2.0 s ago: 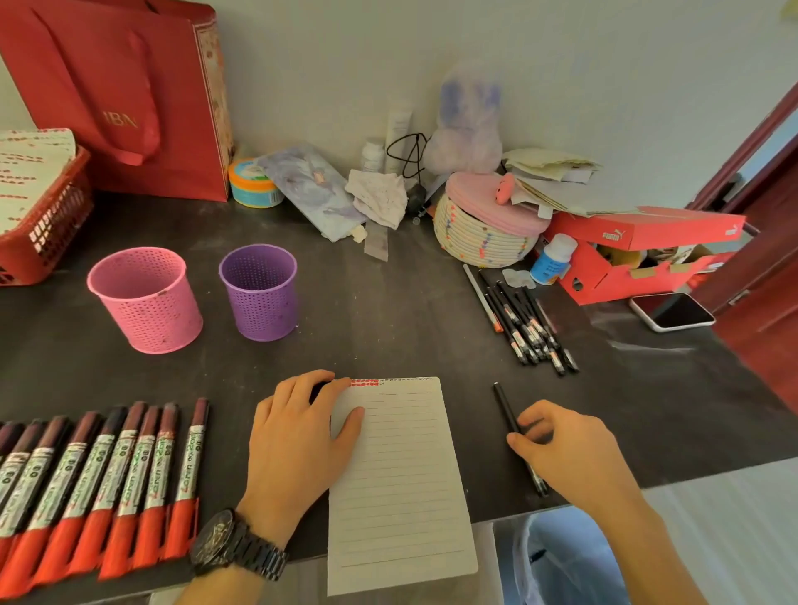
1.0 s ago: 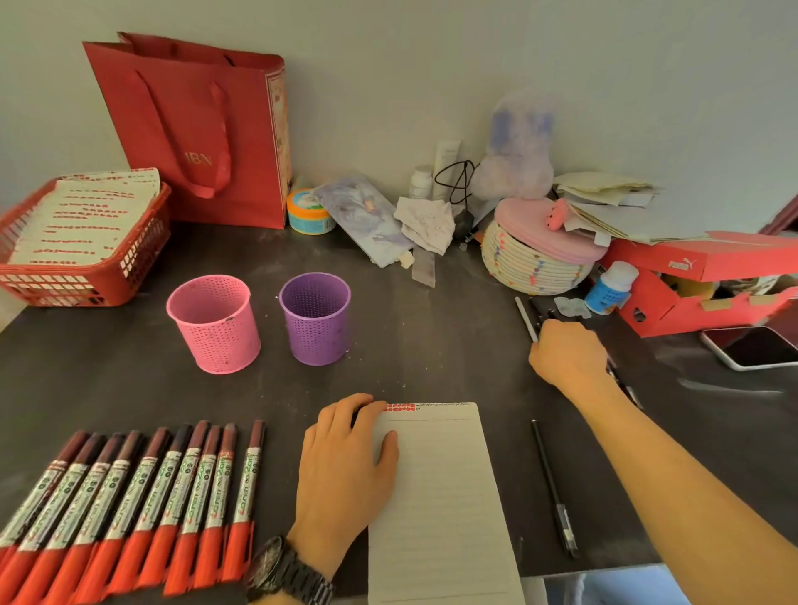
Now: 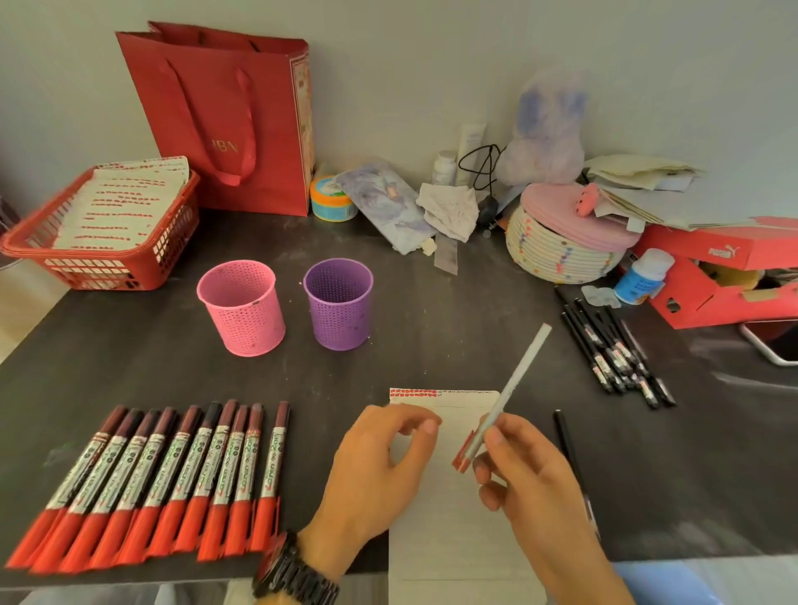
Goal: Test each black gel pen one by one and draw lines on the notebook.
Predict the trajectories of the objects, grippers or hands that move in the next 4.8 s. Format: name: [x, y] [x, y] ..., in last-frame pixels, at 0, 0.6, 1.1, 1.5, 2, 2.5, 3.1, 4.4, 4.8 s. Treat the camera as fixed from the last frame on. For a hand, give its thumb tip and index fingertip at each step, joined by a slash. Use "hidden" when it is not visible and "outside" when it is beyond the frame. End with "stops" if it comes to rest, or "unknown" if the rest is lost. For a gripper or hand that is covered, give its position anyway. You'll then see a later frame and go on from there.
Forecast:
grey pen with red cap: [503, 398] [505, 453] [589, 439] [532, 400] [499, 394] [494, 395] [492, 394] [528, 392] [521, 394]
left hand: [431, 422]/[441, 421] [452, 463]/[445, 470] [464, 440]/[422, 430] [431, 460]/[414, 434] [428, 465]/[406, 449] [427, 468]/[413, 450] [431, 465]/[405, 462] [423, 402]/[428, 377] [431, 414]/[433, 399]
right hand: [485, 432]/[468, 422] [469, 456]/[453, 444] [552, 429]/[535, 425] [490, 383]/[474, 390] [454, 391]/[463, 418] [451, 394]/[462, 416] [453, 394]/[463, 418] [500, 381]/[489, 388] [493, 383]/[483, 396]

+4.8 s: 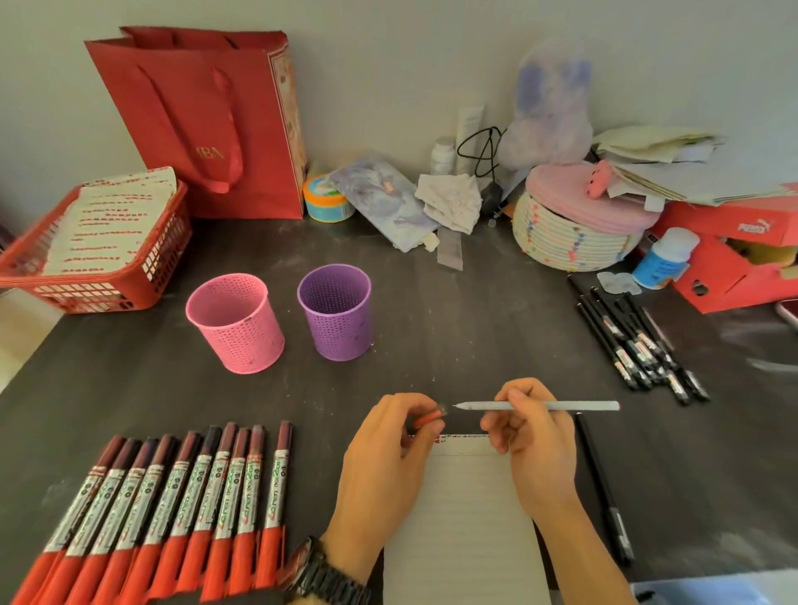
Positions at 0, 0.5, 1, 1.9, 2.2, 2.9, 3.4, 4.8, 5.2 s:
grey pen with red cap: [537, 405] [507, 409] [490, 406] outside outside outside hidden hidden hidden
black gel pen: hidden hidden hidden hidden hidden hidden hidden [608, 350] [566, 379]
left hand: [441, 428]/[442, 413] [443, 426]/[443, 405] [441, 425]/[442, 405] [480, 438]/[476, 412] [578, 429]/[561, 387] [616, 412]/[599, 370] [614, 411]/[596, 369] [430, 438]/[410, 388] [424, 428]/[410, 386]
right hand: [506, 392]/[496, 407] [490, 396]/[479, 411] [464, 402]/[456, 406] outside outside outside outside [616, 349]/[627, 352] [545, 410]/[532, 392]

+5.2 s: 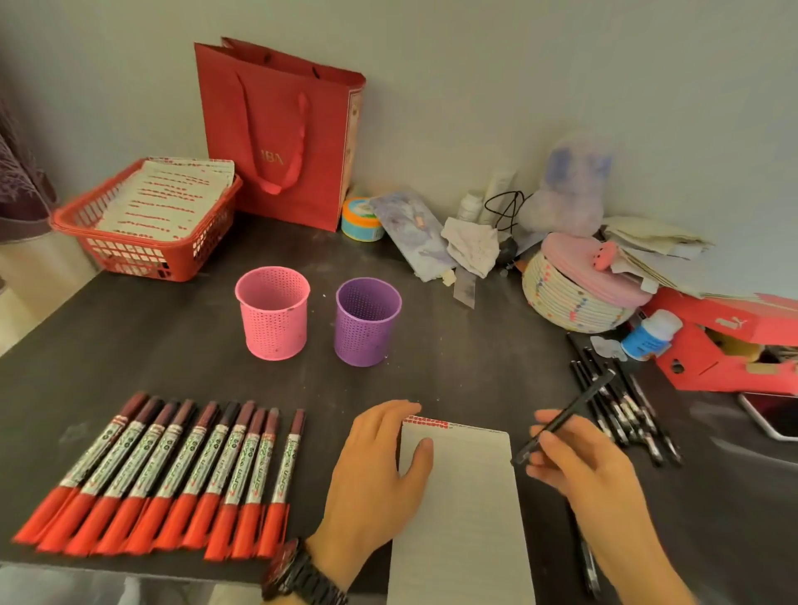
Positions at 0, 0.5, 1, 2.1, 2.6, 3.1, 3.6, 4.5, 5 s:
black gel pen: [564, 417] [480, 471] [489, 475] [522, 422] [515, 427] [506, 428] [507, 428] [529, 424] [527, 442]
left hand: [431, 438]/[423, 399] [445, 452]/[436, 481] [468, 478]/[430, 499] [440, 481]/[420, 474] [439, 481]/[422, 473] [440, 481]/[422, 472] [441, 482]/[421, 474] [438, 474]/[418, 469] [422, 444]/[426, 461]
right hand: [540, 442]/[532, 423] [476, 463]/[449, 455] [485, 466]/[460, 470] [482, 401]/[482, 418] [470, 413]/[476, 438] [466, 417]/[471, 439] [469, 418]/[475, 440] [490, 395]/[492, 430] [514, 427]/[505, 437]

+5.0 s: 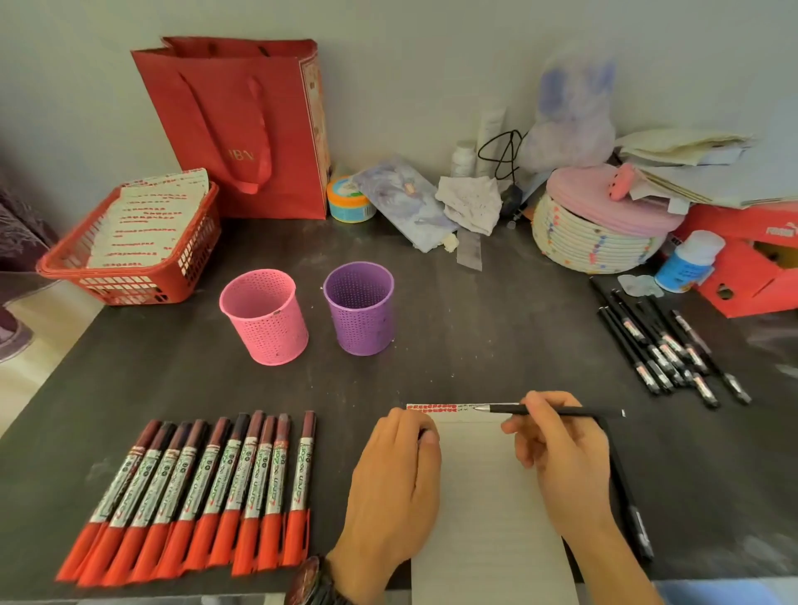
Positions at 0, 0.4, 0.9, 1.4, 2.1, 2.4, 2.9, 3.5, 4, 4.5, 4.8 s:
black gel pen: [626, 489] [626, 489] [626, 489] [626, 489] [626, 489] [626, 489] [626, 489] [626, 489] [626, 489] [645, 437] [648, 431]
black gel pen: [549, 410] [541, 416] [528, 422] [502, 425] [493, 427] [493, 421] [682, 456] [637, 487] [634, 480] [657, 437] [659, 432]
left hand: [433, 430]/[441, 446] [447, 436]/[448, 408] [448, 439]/[448, 415] [452, 441]/[453, 415] [454, 446]/[456, 421] [463, 446]/[465, 423] [456, 452]/[451, 425] stops
right hand: [532, 396]/[524, 408] [523, 402]/[513, 413] [516, 413]/[509, 415] [489, 424]/[484, 413] [475, 423]/[471, 413] [463, 425]/[460, 418] [653, 444]/[675, 461] [631, 476]/[633, 473] [591, 452]/[621, 409] [644, 440]/[643, 416] [642, 437]/[643, 409]

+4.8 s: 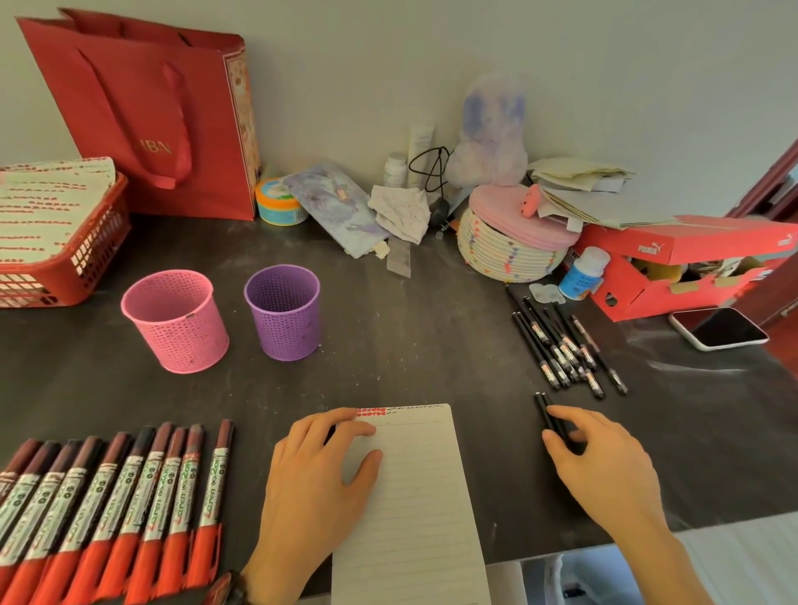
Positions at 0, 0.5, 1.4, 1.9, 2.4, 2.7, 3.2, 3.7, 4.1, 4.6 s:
black gel pen: [547, 422] [561, 452] stops
black gel pen: [557, 422] [572, 450] stops
black gel pen: [536, 351] [531, 346] [419, 410] [417, 436] [427, 434] [464, 399] [450, 387] [446, 383] stops
left hand: [378, 452]/[374, 430] [371, 447]/[367, 421] [393, 451]/[382, 416] [388, 444]/[364, 473] [403, 452]/[356, 480] [381, 452]/[366, 429] [385, 458]/[374, 431] [386, 455]/[367, 432] stops
right hand: [543, 427]/[545, 402] [534, 355]/[543, 343] [411, 420]/[407, 415] [405, 435]/[396, 437] [424, 427]/[413, 431] [466, 393]/[452, 394] [409, 370]/[420, 396] [409, 383]/[420, 405] stops

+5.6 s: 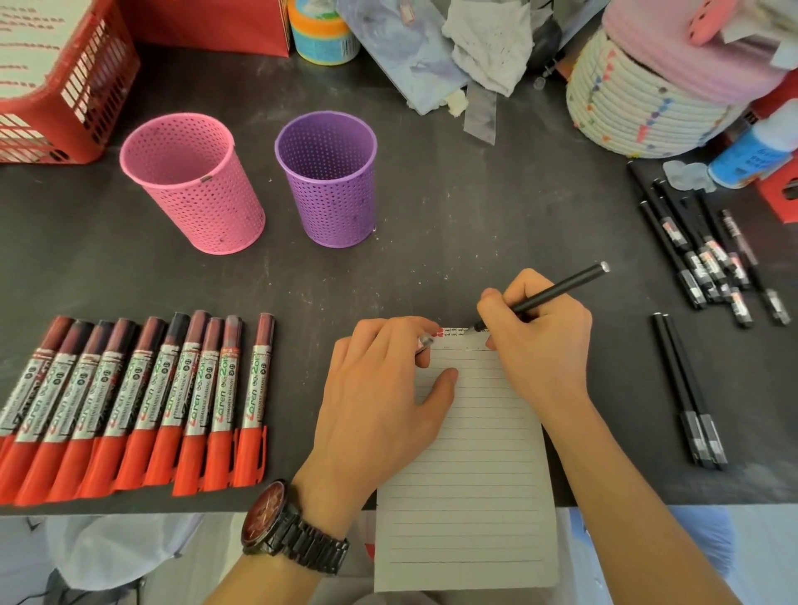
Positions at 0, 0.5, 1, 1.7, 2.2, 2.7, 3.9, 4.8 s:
black gel pen: [541, 297] [578, 294] [599, 339] [570, 339] [520, 351] [525, 351] [722, 329] [708, 390]
left hand: [454, 372]/[432, 348] [451, 368]/[437, 349] [440, 344]/[445, 334] [453, 355]/[445, 332] [454, 369]/[447, 339] [463, 380]/[462, 341] [446, 371]/[442, 343] [447, 368]/[442, 348]
right hand: [489, 291]/[502, 318] [532, 256]/[526, 300] [572, 323]/[552, 330] [555, 317]/[526, 340] [514, 332]/[495, 347] [513, 337]/[494, 341] [662, 344]/[649, 346] [706, 388]/[705, 366]

